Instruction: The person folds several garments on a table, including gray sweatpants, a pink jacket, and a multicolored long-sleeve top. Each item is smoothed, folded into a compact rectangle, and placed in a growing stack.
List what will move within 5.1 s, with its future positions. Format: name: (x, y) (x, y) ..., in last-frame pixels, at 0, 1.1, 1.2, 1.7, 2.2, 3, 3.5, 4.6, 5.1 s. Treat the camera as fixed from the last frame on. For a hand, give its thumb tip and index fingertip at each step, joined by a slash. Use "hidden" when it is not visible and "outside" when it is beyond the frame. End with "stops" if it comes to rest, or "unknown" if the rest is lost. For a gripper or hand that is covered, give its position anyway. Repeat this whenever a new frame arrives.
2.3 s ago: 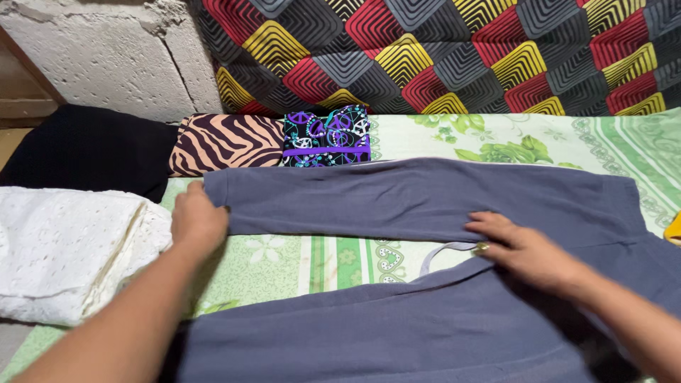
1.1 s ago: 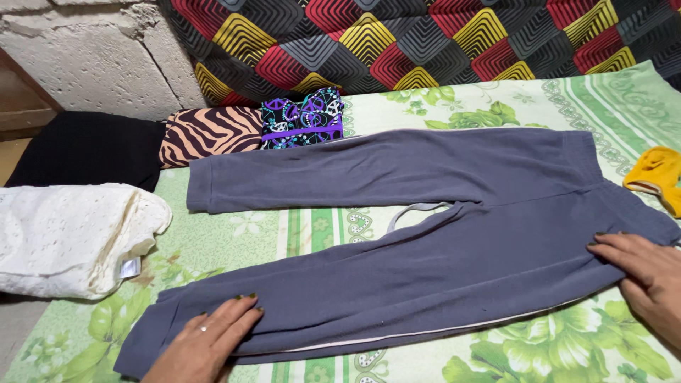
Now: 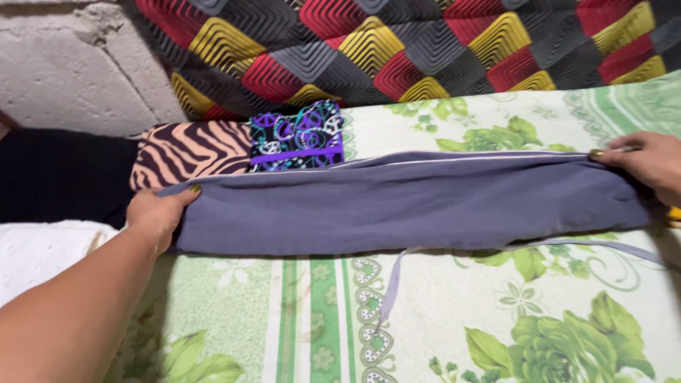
gray sweatpants: (404, 207) (374, 218) (374, 218) (374, 218) (374, 218) (390, 232) (348, 310) (421, 156) (385, 243)
light gray fabric strap: (532, 244) (567, 242) (580, 253) (613, 245) outside outside stops
left hand: (196, 189)/(173, 191) (364, 266)/(364, 240) (422, 283)/(414, 243) (539, 267)/(536, 269) (528, 253)/(526, 211) (338, 274)/(346, 259) (419, 267)/(399, 216) (204, 140)/(215, 115) (182, 279)/(165, 259)
right hand: (604, 158)/(614, 154) (484, 255)/(488, 246) (479, 255)/(487, 253) (602, 211)/(594, 198) (668, 206)/(661, 212) (471, 193)/(464, 210) (368, 330)/(361, 315) (567, 158)/(539, 124) (577, 235)/(549, 198)

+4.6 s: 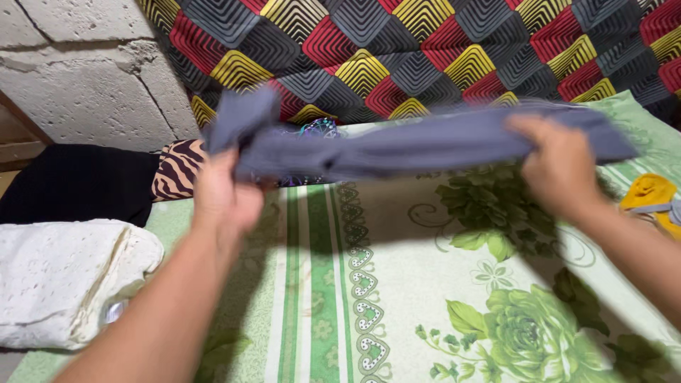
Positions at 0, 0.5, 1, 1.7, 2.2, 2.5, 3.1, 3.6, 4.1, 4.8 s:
gray sweatpants: (410, 144) (382, 221) (377, 245) (356, 260) (355, 252) (359, 258) (347, 246) (351, 243) (364, 245) (378, 243)
left hand: (233, 134)/(243, 115) (205, 257)/(190, 241) (183, 267)/(184, 269) (188, 274)/(194, 265) (192, 267)/(192, 259) (201, 265)/(193, 260) (164, 243)/(142, 231) (227, 229)/(228, 209) (319, 245)/(310, 220) (321, 238)/(312, 220)
right hand: (537, 155)/(513, 126) (555, 226)/(529, 195) (405, 292)/(398, 292) (352, 340)/(343, 324) (380, 331)/(363, 330) (334, 224)/(332, 219) (323, 209)/(331, 196) (477, 210)/(481, 193) (553, 196)/(552, 178) (578, 168)/(582, 183)

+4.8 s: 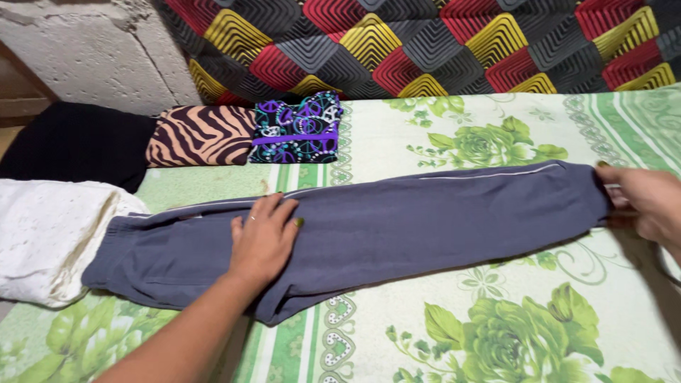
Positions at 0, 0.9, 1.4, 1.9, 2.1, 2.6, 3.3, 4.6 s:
gray sweatpants: (356, 234) (379, 235) (359, 230) (368, 236) (355, 237) (372, 224) (293, 233) (315, 236)
left hand: (298, 223)/(293, 203) (380, 223)/(383, 197) (326, 228)/(310, 194) (264, 219)/(249, 193) (267, 219)/(247, 192) (368, 229)/(354, 201) (382, 205)/(353, 174) (397, 181)/(413, 194)
right hand: (597, 170)/(599, 186) (417, 232)/(416, 206) (445, 227)/(452, 205) (533, 204)/(542, 172) (572, 205)/(627, 194) (550, 176)/(569, 171) (449, 188)/(429, 172) (453, 176)/(449, 165)

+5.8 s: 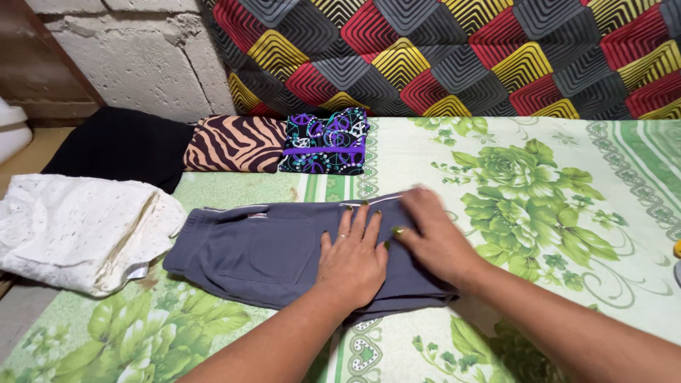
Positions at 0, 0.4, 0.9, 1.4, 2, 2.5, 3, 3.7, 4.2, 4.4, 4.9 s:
gray sweatpants: (314, 255) (332, 253) (369, 253) (287, 260) (262, 253) (266, 256) (276, 252) (225, 216) (187, 91) (138, 80) (117, 117)
left hand: (383, 247)/(375, 214) (420, 328)/(378, 247) (396, 300)/(406, 251) (270, 265)/(300, 261) (232, 259)/(237, 265) (270, 228)/(246, 187) (265, 234)/(232, 203) (210, 192)/(204, 171) (172, 71)/(175, 52) (94, 50)/(98, 42) (107, 128)/(85, 110)
right hand: (399, 226)/(405, 189) (425, 241)/(421, 232) (483, 234)/(466, 213) (360, 230)/(350, 221) (325, 192)/(336, 192) (295, 197)/(290, 170) (306, 204)/(306, 178) (301, 190)/(322, 181) (232, 90)/(238, 67) (174, 76)/(187, 47) (127, 155)/(141, 126)

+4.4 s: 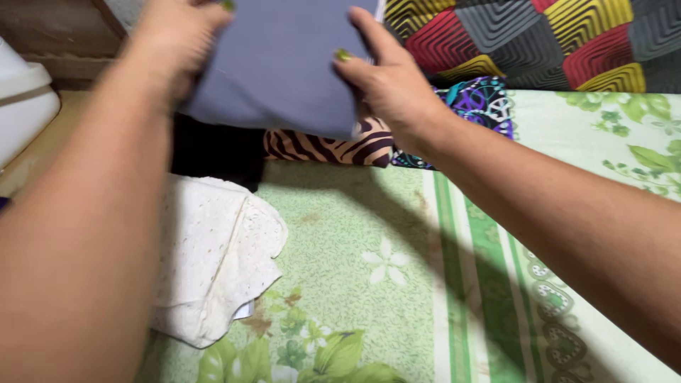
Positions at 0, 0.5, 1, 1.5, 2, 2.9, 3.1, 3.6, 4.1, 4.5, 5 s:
gray sweatpants: (282, 64) (233, 105) (209, 106) hidden hidden hidden hidden (243, 110) stops
bright pink zippered garment: hidden hidden hidden hidden hidden hidden hidden (639, 305) (550, 289) (576, 298) (617, 286)
left hand: (218, 11)/outside (209, 112)/(182, 85) (260, 122)/(233, 90) outside unknown
right hand: (340, 63)/(353, 14) (251, 167)/(258, 119) (350, 238)/(341, 195) outside unknown

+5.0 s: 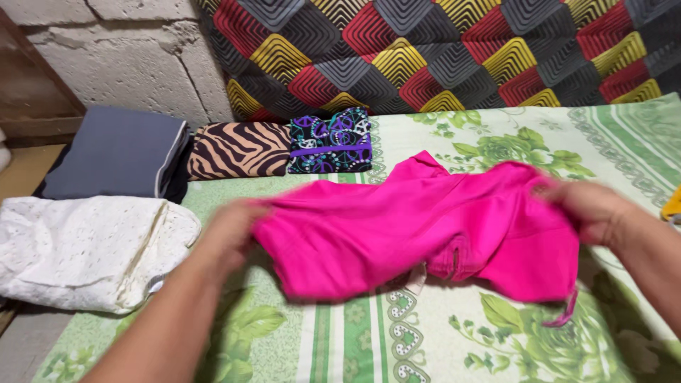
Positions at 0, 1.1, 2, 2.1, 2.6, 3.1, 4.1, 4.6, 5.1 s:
bright pink zippered garment: (415, 229) (435, 256) (377, 208) (375, 214) (364, 214) (358, 213) (402, 245) (396, 249) (385, 250)
left hand: (272, 213)/(277, 205) (311, 215)/(309, 223) (244, 145)/(229, 128) (260, 175)/(238, 162) (330, 248)/(301, 214) (323, 250)/(297, 219) (257, 285)/(249, 267) (268, 231)/(250, 234) (283, 160)/(270, 155)
right hand: (536, 203)/(518, 186) (552, 189)/(548, 192) (540, 131)/(541, 122) (526, 157)/(524, 154) (413, 194)/(403, 180) (391, 189)/(385, 183) (546, 250)/(542, 253) (521, 179)/(530, 196) (455, 167)/(451, 158)

